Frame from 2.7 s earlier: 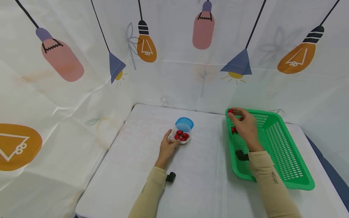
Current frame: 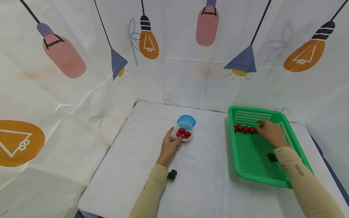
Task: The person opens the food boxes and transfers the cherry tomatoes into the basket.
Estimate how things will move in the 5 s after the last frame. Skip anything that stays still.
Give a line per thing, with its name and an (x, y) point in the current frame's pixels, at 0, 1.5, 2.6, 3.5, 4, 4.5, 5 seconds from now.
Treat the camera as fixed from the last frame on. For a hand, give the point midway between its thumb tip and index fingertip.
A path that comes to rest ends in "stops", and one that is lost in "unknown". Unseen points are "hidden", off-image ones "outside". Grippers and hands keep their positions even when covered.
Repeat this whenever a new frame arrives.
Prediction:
right hand: (259, 126) (199, 121) (181, 134) (180, 136) (179, 136) (179, 134) (183, 132)

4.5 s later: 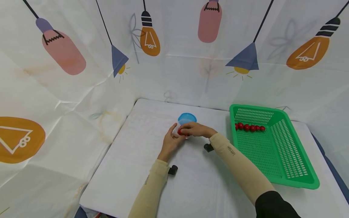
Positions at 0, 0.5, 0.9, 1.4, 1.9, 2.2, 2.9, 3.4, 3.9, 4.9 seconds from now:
red cherry tomato: hidden (186, 129) (192, 123) (211, 115) (231, 112) (238, 116) (237, 128) hidden hidden (237, 133)
right hand: (180, 132) (184, 130) (192, 125) (212, 115) (233, 112) (240, 115) (238, 129) (239, 131) (238, 132) (243, 115)

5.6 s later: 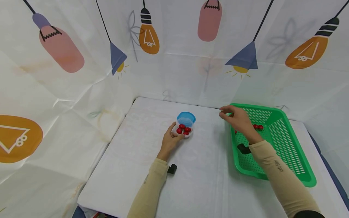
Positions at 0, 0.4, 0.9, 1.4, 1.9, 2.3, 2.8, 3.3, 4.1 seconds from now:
right hand: (222, 112) (207, 116) (192, 124) (183, 129) (181, 131) (179, 131) stops

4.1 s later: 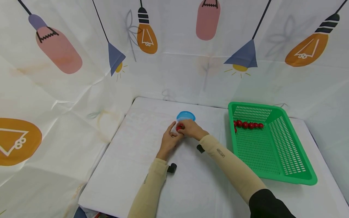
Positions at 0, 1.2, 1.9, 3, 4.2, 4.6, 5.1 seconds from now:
red cherry tomato: (178, 128) (185, 125) (199, 119) (234, 114) (240, 126) (239, 129) (239, 130)
right hand: (178, 130) (184, 127) (199, 121) (236, 114) (243, 129) stops

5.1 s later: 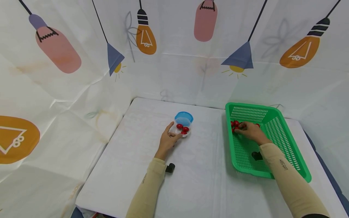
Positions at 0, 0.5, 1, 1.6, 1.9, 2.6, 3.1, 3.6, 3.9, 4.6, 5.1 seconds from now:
right hand: (240, 129) (240, 127) (239, 113) (226, 107) (214, 106) (198, 110) (188, 117) (183, 123) (181, 125) (179, 128) (179, 129)

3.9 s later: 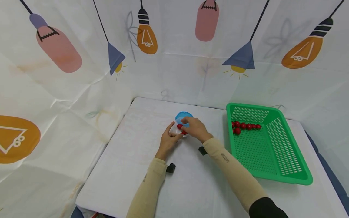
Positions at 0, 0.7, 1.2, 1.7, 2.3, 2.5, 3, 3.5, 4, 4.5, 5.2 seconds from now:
red cherry tomato: (180, 127) (179, 127) (179, 127) (179, 127) (179, 126) (179, 125) (182, 121) (188, 117) (197, 111) (221, 107) (241, 113)
right hand: (182, 125) (179, 128) (179, 129) (178, 129) (179, 127) (178, 126) (182, 122) (188, 118) (198, 111) (222, 106) (242, 112)

